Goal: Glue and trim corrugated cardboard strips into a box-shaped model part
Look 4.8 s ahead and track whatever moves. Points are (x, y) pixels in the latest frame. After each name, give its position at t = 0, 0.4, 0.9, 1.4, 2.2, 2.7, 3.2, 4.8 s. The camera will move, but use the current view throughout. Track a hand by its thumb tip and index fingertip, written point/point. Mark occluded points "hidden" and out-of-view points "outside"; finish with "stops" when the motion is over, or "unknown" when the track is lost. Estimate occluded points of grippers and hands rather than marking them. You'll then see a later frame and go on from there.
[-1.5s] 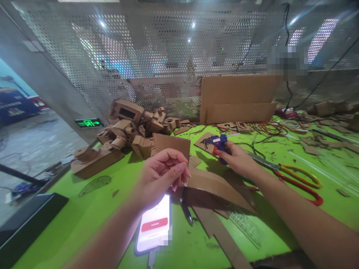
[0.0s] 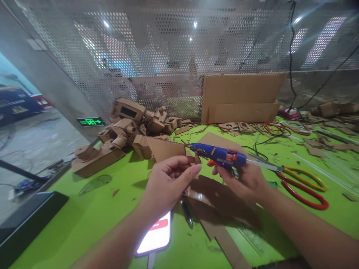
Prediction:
blue hot glue gun: (221, 155) (221, 145) (242, 134) (225, 149) (222, 149) (224, 151) hidden hidden
cardboard strip and panel assembly: (199, 183) (199, 183) (199, 183) (195, 164) (206, 176) (207, 178) (205, 181) (208, 150)
left hand: (200, 168)/(197, 174) (199, 169)/(196, 175) (205, 215)/(216, 226) (185, 160)/(178, 151) (185, 168)/(184, 164) (186, 163)/(184, 156) (177, 158)/(178, 146) (184, 159)/(188, 155)
right hand: (217, 170)/(216, 159) (220, 154)/(218, 148) (232, 142)/(228, 147) (217, 157)/(218, 159) (216, 153)/(212, 160) (216, 156)/(213, 157) unknown

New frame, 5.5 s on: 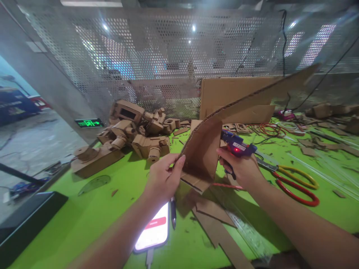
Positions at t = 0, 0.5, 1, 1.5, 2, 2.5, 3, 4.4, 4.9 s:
blue hot glue gun: (238, 146) (242, 145) (226, 157) (216, 165) (207, 171) hidden hidden hidden hidden
cardboard strip and panel assembly: (205, 148) (206, 147) (211, 150) (190, 134) (199, 144) (217, 148) (220, 149) (216, 159) (216, 162)
left hand: (184, 158)/(184, 169) (188, 160)/(187, 166) (198, 178)/(189, 155) (172, 146)/(179, 145) (200, 174)/(178, 151) (198, 173)/(200, 155) (213, 189)/(203, 164) (209, 182)/(213, 169) (206, 179)/(212, 175)

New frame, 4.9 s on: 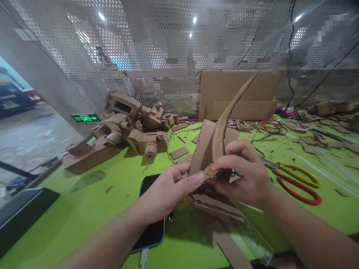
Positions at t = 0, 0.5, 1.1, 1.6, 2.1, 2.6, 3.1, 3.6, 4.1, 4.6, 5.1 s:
cardboard strip and panel assembly: (216, 158) (213, 158) (213, 161) (209, 163) (211, 161) (213, 160) (211, 160) (211, 167) (210, 165) (206, 165) (205, 164)
left hand: (205, 177)/(212, 172) (211, 184)/(209, 177) (211, 184)/(214, 172) (210, 183)/(216, 173) (213, 197)/(210, 165) (215, 199)/(208, 160) (214, 188)/(208, 158) (203, 174)/(209, 166) (215, 196)/(208, 161) (213, 184)/(205, 164) (212, 185)/(204, 160)
right hand: (211, 174)/(214, 170) (213, 178)/(207, 178) (209, 186)/(209, 182) (211, 187)/(212, 183) (211, 190)/(212, 184) (208, 190)/(205, 187) (213, 181)/(223, 163) (224, 160)/(222, 138) (224, 150)/(220, 139) (225, 148)/(221, 143) (214, 158)/(217, 145)

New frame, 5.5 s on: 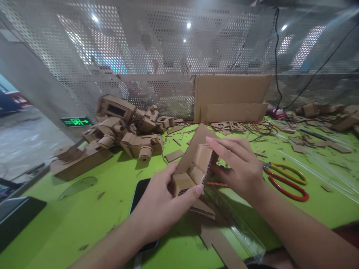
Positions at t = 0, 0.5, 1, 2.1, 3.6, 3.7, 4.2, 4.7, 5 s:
cardboard strip and panel assembly: (198, 166) (199, 167) (200, 166) (201, 166) (200, 166) (200, 166) (199, 168) (197, 173) (196, 176)
left hand: (205, 185)/(198, 163) (208, 192)/(198, 168) (207, 189)/(199, 163) (207, 185)/(198, 163) (207, 181)/(196, 164) (207, 181)/(195, 163) (206, 186)/(190, 160) (203, 206)/(193, 161) (207, 201)/(194, 163)
right hand: (210, 160)/(208, 142) (219, 154)/(212, 142) (223, 151)/(215, 144) (224, 146)/(218, 142) (220, 150)/(216, 151) (219, 151)/(215, 150) (217, 155)/(215, 151) (215, 159)/(211, 157) (214, 160)/(210, 157)

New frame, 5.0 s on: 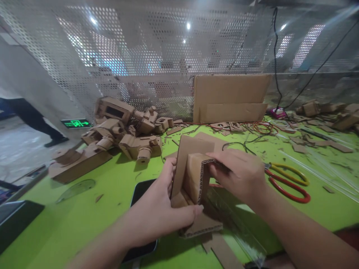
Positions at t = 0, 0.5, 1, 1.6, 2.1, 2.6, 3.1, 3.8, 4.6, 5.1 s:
cardboard strip and panel assembly: (195, 178) (194, 179) (195, 182) (199, 168) (199, 164) (199, 165) (194, 165) (195, 167) (199, 167) (197, 163)
left hand: (205, 204)/(192, 164) (204, 193)/(188, 157) unknown
right hand: (212, 162)/(209, 159) (212, 161)/(206, 156) (219, 153)/(206, 142) (222, 150)/(212, 137) (224, 151)/(217, 130) (225, 146)/(219, 138) (225, 148)/(212, 132) (219, 152)/(209, 130) (220, 153)/(213, 127) (215, 144)/(208, 136)

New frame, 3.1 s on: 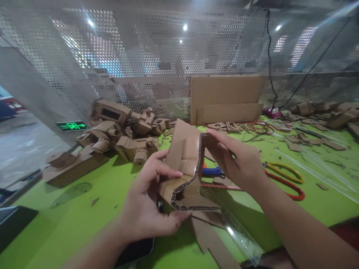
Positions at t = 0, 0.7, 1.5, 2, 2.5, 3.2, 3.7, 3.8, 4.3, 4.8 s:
cardboard strip and panel assembly: (190, 166) (191, 168) (195, 167) (192, 164) (189, 156) (192, 155) (194, 152) (196, 152) (185, 178) (185, 181)
left hand: (186, 209)/(180, 178) (189, 205)/(181, 179) (191, 206)/(185, 181) (189, 202)/(181, 178) (181, 196)/(176, 172) (180, 195)/(177, 170) (183, 191)/(179, 165) (181, 186)/(179, 163) (172, 170)/(163, 137) (171, 169)/(174, 146)
right hand: (221, 148)/(207, 133) (215, 152)/(205, 131) (215, 153)/(209, 128) (211, 144)/(204, 136) (209, 150)/(198, 139) (212, 144)/(199, 141) (210, 148)/(208, 131) (208, 148)/(207, 131) (195, 170)/(188, 145) (195, 169)/(187, 147)

